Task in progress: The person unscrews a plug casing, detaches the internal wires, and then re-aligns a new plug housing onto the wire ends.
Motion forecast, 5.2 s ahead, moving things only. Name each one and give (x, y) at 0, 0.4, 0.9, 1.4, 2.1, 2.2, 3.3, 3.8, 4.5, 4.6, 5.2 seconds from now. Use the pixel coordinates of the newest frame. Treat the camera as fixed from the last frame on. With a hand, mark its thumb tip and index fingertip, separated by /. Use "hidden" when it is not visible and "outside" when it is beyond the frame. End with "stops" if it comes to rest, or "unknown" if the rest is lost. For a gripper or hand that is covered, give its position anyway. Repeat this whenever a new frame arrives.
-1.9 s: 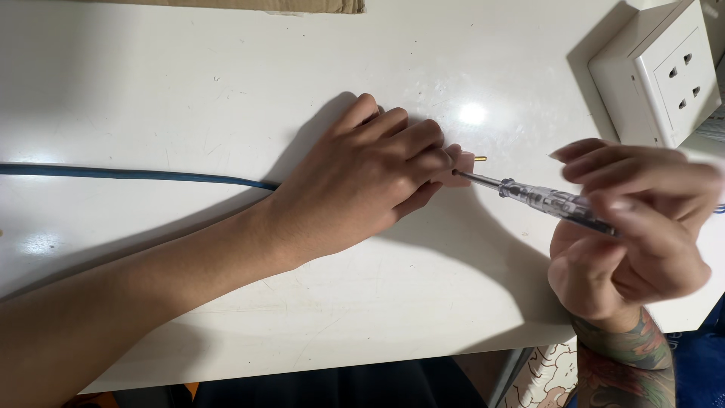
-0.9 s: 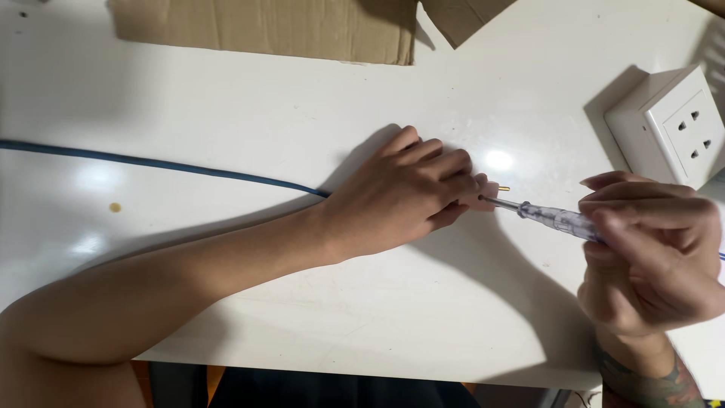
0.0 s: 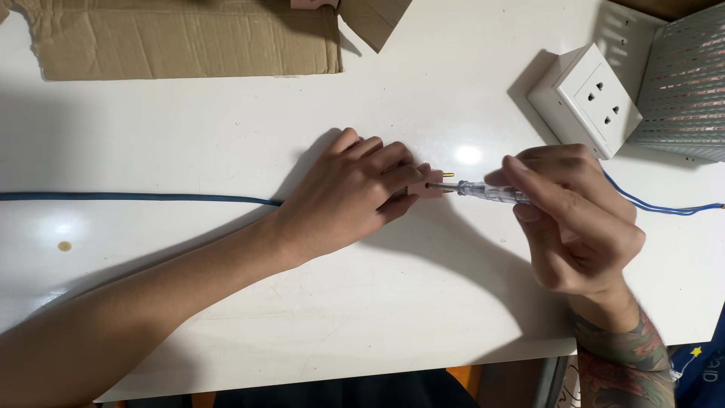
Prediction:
clear-handled tester screwdriver: (487, 192) (490, 197) (541, 174) (480, 141) (480, 142) (480, 142) (480, 142) (480, 142) (489, 127) (495, 130) (495, 130)
pink two-pin plug body on blue cord: (428, 185) (428, 187) (430, 186) (429, 160) (452, 208) (461, 198) (439, 165) (438, 163) (450, 177) (450, 186) (441, 198)
pink plug cover: (428, 182) (425, 181) (421, 177) (408, 149) (430, 198) (435, 187) (419, 150) (419, 150) (432, 164) (432, 174) (428, 187)
small metal screw: (427, 185) (427, 184) (421, 178) (436, 160) (459, 133) stops
tiny metal nut: hidden hidden hidden (442, 192) hidden hidden (427, 186) hidden hidden hidden (465, 131)
left hand: (415, 191)/(427, 179) (419, 195)/(424, 185) (415, 195)/(413, 178) (411, 173)/(422, 148) (444, 202)/(458, 207) (439, 197)/(452, 194) (419, 172)/(429, 156) (417, 171)/(428, 155) (430, 178)/(442, 169) (428, 188)/(442, 188) (439, 207)/(463, 186)
right hand: (528, 194)/(513, 167) (491, 225)/(494, 196) (579, 167)/(573, 158) (501, 153)/(500, 139) (450, 220)/(452, 186) (463, 209)/(476, 169) (420, 249)/(408, 214) (433, 232)/(420, 198) (470, 188)/(466, 141) (477, 191)/(479, 143) (429, 219)/(447, 176)

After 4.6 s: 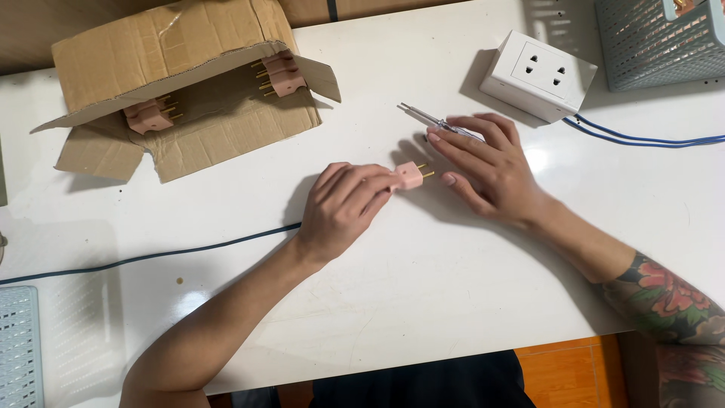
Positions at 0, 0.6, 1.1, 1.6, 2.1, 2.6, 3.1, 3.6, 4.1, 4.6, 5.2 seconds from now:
clear-handled tester screwdriver: (446, 126) (444, 125) (444, 125) (444, 125) (444, 125) (444, 125) (446, 123) (525, 123) (481, 181) (475, 184) (452, 182)
pink two-pin plug body on blue cord: (407, 177) (408, 189) (410, 190) (413, 191) (414, 193) (412, 193) (411, 191) (415, 186) (407, 181) stops
pink plug cover: (407, 175) (410, 187) (421, 182) (432, 178) (417, 171) (398, 161) (376, 144) stops
left hand: (393, 183)/(398, 179) (407, 195)/(411, 172) (405, 196)/(416, 179) (409, 195)/(417, 171) (409, 199)/(403, 197) (406, 199)/(403, 196) (406, 195)/(402, 196) (413, 190)/(399, 190) (404, 180)/(396, 182) (402, 178)/(390, 185) (384, 182)/(405, 181)
right hand: (439, 176)/(428, 139) (410, 209)/(415, 172) (406, 202)/(417, 186) (435, 173)/(424, 166) (437, 161)/(430, 156) (421, 175)/(408, 156) (462, 142)/(464, 103) (529, 124)/(534, 108) (503, 183)/(507, 172) (494, 186)/(492, 179) (471, 196)/(466, 194)

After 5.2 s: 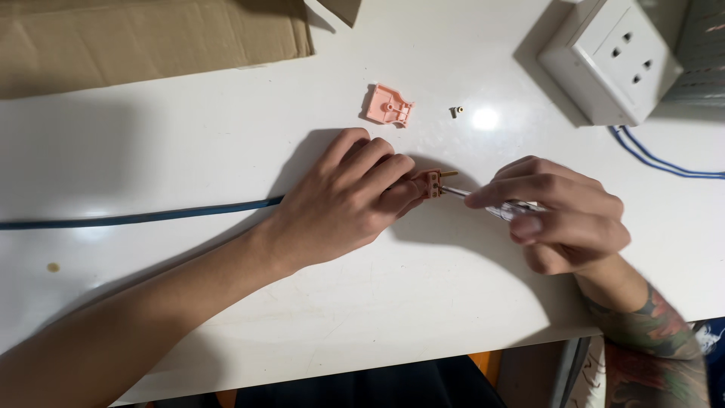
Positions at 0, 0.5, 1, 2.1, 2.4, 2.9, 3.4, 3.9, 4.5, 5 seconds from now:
clear-handled tester screwdriver: (501, 205) (495, 203) (500, 229) (534, 229) (530, 227) (542, 215) (581, 138) (531, 95) (544, 87) (544, 87)
pink two-pin plug body on blue cord: (428, 185) (426, 187) (429, 196) (440, 196) (436, 196) (434, 193) (438, 196) (437, 195) (432, 193) (439, 196)
small pink retaining clamp: (434, 184) (435, 180) (435, 187) (436, 186) (432, 186) (430, 184) (435, 186) (435, 186) (428, 187) (484, 114)
left hand: (395, 171)/(426, 178) (399, 185)/(397, 192) (427, 208)/(418, 197) (425, 209)/(421, 204) (424, 205)/(418, 202) (419, 203)/(416, 200) (424, 205)/(421, 204) (424, 205)/(424, 202) (420, 201)/(418, 200) (429, 206)/(430, 203)
right hand: (524, 231)/(516, 226) (530, 212)/(527, 175) (523, 231)/(509, 186) (528, 230)/(536, 185) (520, 225)/(552, 183) (543, 206)/(589, 162) (588, 144)/(641, 100) (520, 122)/(534, 91) (434, 201)/(442, 177) (489, 137)/(505, 107)

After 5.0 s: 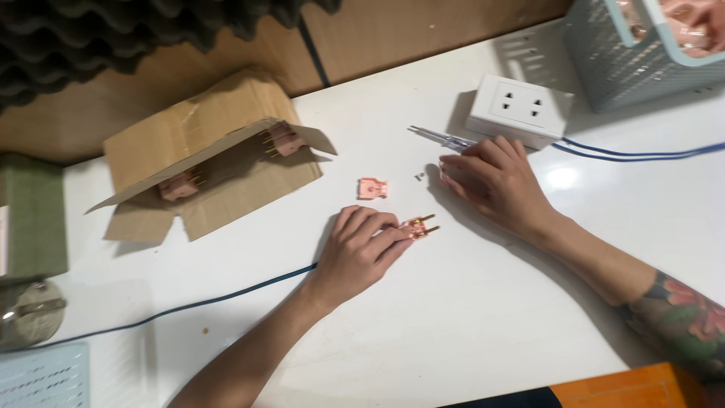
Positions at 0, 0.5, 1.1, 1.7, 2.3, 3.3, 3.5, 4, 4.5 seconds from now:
clear-handled tester screwdriver: (451, 142) (451, 142) (455, 140) (476, 197) (473, 216) (429, 213) (410, 211) (392, 213) (393, 215)
pink two-pin plug body on blue cord: (413, 229) (416, 230) (414, 226) (406, 219) (400, 208) (400, 220) (403, 224) stops
left hand: (409, 238)/(408, 235) (411, 238)/(411, 235) (407, 235)/(406, 233) (398, 217)/(396, 221) (388, 211)/(389, 214) (380, 218)/(384, 231) (385, 224)/(392, 227) (393, 232)/(400, 225) (393, 231)/(397, 228)
right hand: (445, 182)/(446, 161) (441, 188)/(445, 169) (478, 152)/(480, 136) (530, 204)/(530, 192) (524, 233)/(525, 216) (474, 219)/(469, 194) (430, 221)/(439, 212) (420, 216)/(414, 178) (429, 210)/(416, 182)

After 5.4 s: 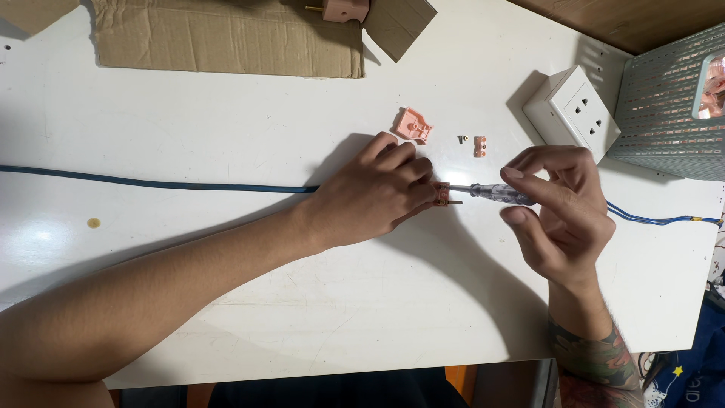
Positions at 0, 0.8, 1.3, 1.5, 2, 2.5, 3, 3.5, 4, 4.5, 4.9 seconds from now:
clear-handled tester screwdriver: (491, 192) (494, 189) (493, 188) (495, 185) (498, 183) (496, 184) (524, 200) (514, 204) (509, 205) stops
left hand: (424, 195)/(424, 189) (421, 192)/(431, 189) (417, 190)/(426, 187) (411, 188)/(427, 187) (415, 188)/(432, 188) (423, 189)/(427, 188) (425, 180)/(416, 192) (420, 179)/(413, 191) (414, 178)/(411, 191) (431, 185)/(417, 193) (429, 184)/(418, 192)
right hand: (510, 206)/(510, 175) (519, 198)/(517, 171) (513, 202)/(519, 166) (528, 200)/(515, 164) (531, 201)/(525, 154) (529, 195)/(522, 152) (564, 205)/(589, 186) (544, 219)/(576, 200) (534, 217)/(572, 202) (528, 218)/(567, 209) (530, 216)/(570, 209)

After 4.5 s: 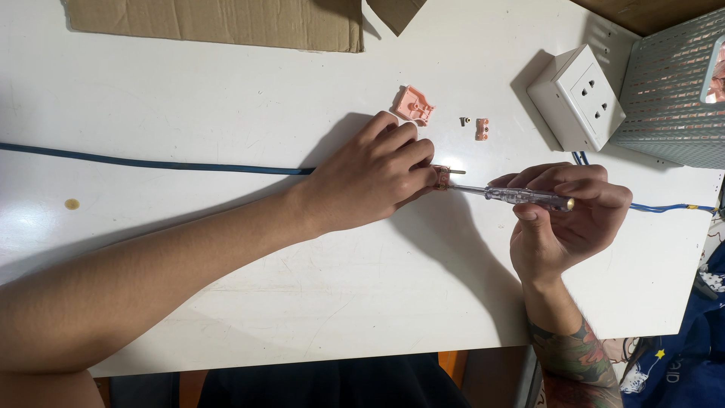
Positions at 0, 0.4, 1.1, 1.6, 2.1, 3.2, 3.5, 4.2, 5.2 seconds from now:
left hand: (431, 170)/(416, 178) (429, 169)/(417, 177) (433, 173)/(417, 177) (435, 174)/(419, 177) (441, 175)/(408, 178) (422, 172)/(417, 179) (414, 170)/(416, 178) (432, 175)/(421, 180) (412, 167)/(411, 179)
right hand: (532, 205)/(572, 196) (535, 203)/(575, 196) (527, 204)/(576, 200) (526, 204)/(576, 200) (537, 210)/(545, 179) (546, 210)/(560, 180) (539, 212)/(557, 186) (554, 219)/(555, 194) (547, 209)/(562, 182)

